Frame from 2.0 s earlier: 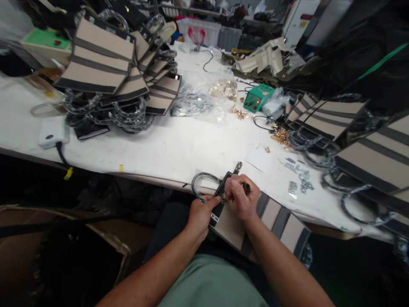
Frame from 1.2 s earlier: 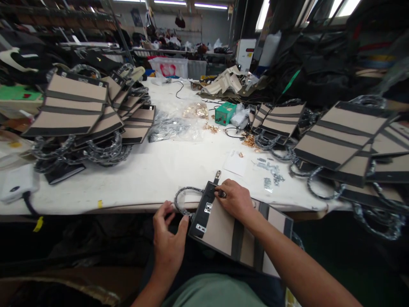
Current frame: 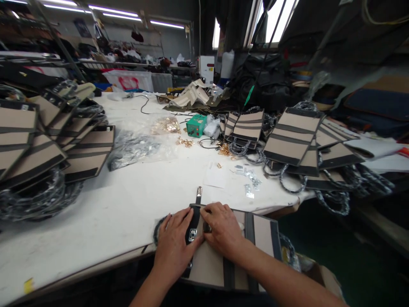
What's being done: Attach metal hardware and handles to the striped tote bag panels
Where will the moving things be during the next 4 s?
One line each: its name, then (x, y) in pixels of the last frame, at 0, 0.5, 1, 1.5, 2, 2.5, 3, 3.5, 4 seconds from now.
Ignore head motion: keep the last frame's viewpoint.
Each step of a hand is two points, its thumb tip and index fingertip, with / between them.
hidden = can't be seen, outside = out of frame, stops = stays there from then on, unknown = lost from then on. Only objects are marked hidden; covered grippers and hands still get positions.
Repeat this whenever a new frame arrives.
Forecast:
beige striped tote bag panel with metal fittings: (227, 252) (231, 249) (230, 251) (231, 252) (225, 252) (223, 260) (219, 263) stops
hand tool with dark handle: (207, 227) (234, 202) (254, 184) (256, 175) (253, 170) (200, 202) (197, 203) stops
left hand: (197, 233)/(194, 212) (197, 232)/(197, 213) (198, 238)/(194, 214) (196, 238)/(194, 214) (194, 240)/(193, 216) (195, 245)/(192, 218) stops
right hand: (207, 229)/(200, 212) (203, 232)/(201, 214) (249, 189)/(248, 183) (250, 180)/(250, 179) (249, 176)/(250, 176) (195, 215)/(193, 213) (192, 218)/(191, 216) stops

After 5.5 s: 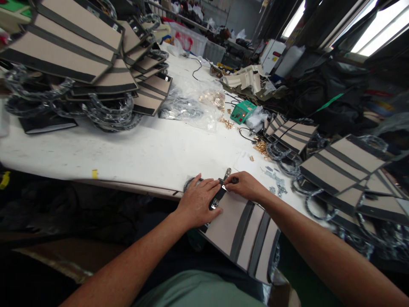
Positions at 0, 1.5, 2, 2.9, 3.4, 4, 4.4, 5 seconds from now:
hand tool with dark handle: (234, 180) (234, 180) (231, 180) (237, 193) (237, 190) stops
left hand: (221, 210)/(223, 187) (223, 193)/(224, 186) (223, 193)/(224, 186) (225, 189)/(228, 186) stops

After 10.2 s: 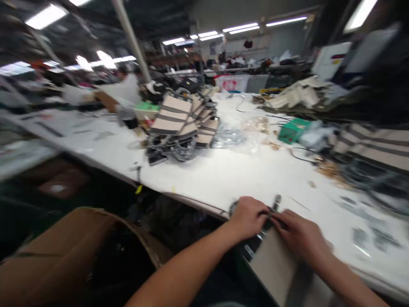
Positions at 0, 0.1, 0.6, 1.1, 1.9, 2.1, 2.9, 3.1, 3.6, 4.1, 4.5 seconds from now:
beige striped tote bag panel with metal fittings: (294, 273) (300, 284) (304, 283) (308, 284) (303, 269) (298, 266) (296, 269) (294, 269) (294, 265) stops
hand tool with dark handle: hidden hidden hidden hidden (326, 212) (311, 207) (300, 202) (289, 202) (287, 195) (289, 197) (291, 199)
left hand: (270, 221)/(273, 219) (269, 215)/(273, 212) (269, 211)/(269, 205) (272, 212)/(266, 211) (276, 210)/(269, 207) (276, 210)/(268, 207) (273, 210)/(268, 207) stops
right hand: (277, 224)/(271, 220) (279, 221)/(273, 219) (278, 218)/(276, 216) (281, 218)/(278, 215) (327, 189)/(322, 198) (336, 190)/(325, 201) (313, 184)/(307, 202) (298, 185)/(296, 204) (288, 181)/(289, 199) (270, 181)/(275, 198) (297, 185)/(295, 201)

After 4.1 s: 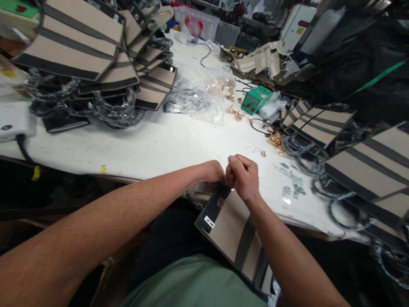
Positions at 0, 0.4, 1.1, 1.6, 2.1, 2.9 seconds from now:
beige striped tote bag panel with metal fittings: (241, 231) (241, 230) (240, 238) (243, 237) (243, 233) (251, 236)
hand tool with dark handle: (248, 176) (250, 179) (239, 185) (253, 198) (264, 209) hidden
small silver metal plate: (230, 186) (230, 186) hidden hidden (234, 197) (287, 130)
right hand: (230, 157)/(233, 176) (259, 163)/(253, 180) (248, 165)/(248, 181) (259, 170)/(256, 186) (254, 207)/(250, 198) (330, 206)/(295, 188)

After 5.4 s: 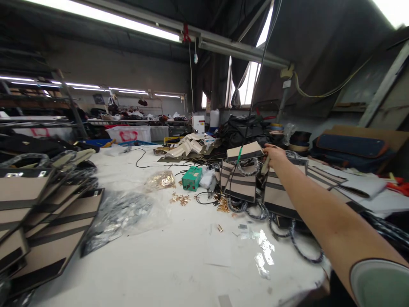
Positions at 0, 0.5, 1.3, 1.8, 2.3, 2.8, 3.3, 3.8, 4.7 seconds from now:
beige striped tote bag panel with black trim: (245, 153) (324, 199) hidden hidden hidden outside hidden hidden outside
right hand: (262, 151)/(265, 146) (391, 191)/(388, 165) unknown

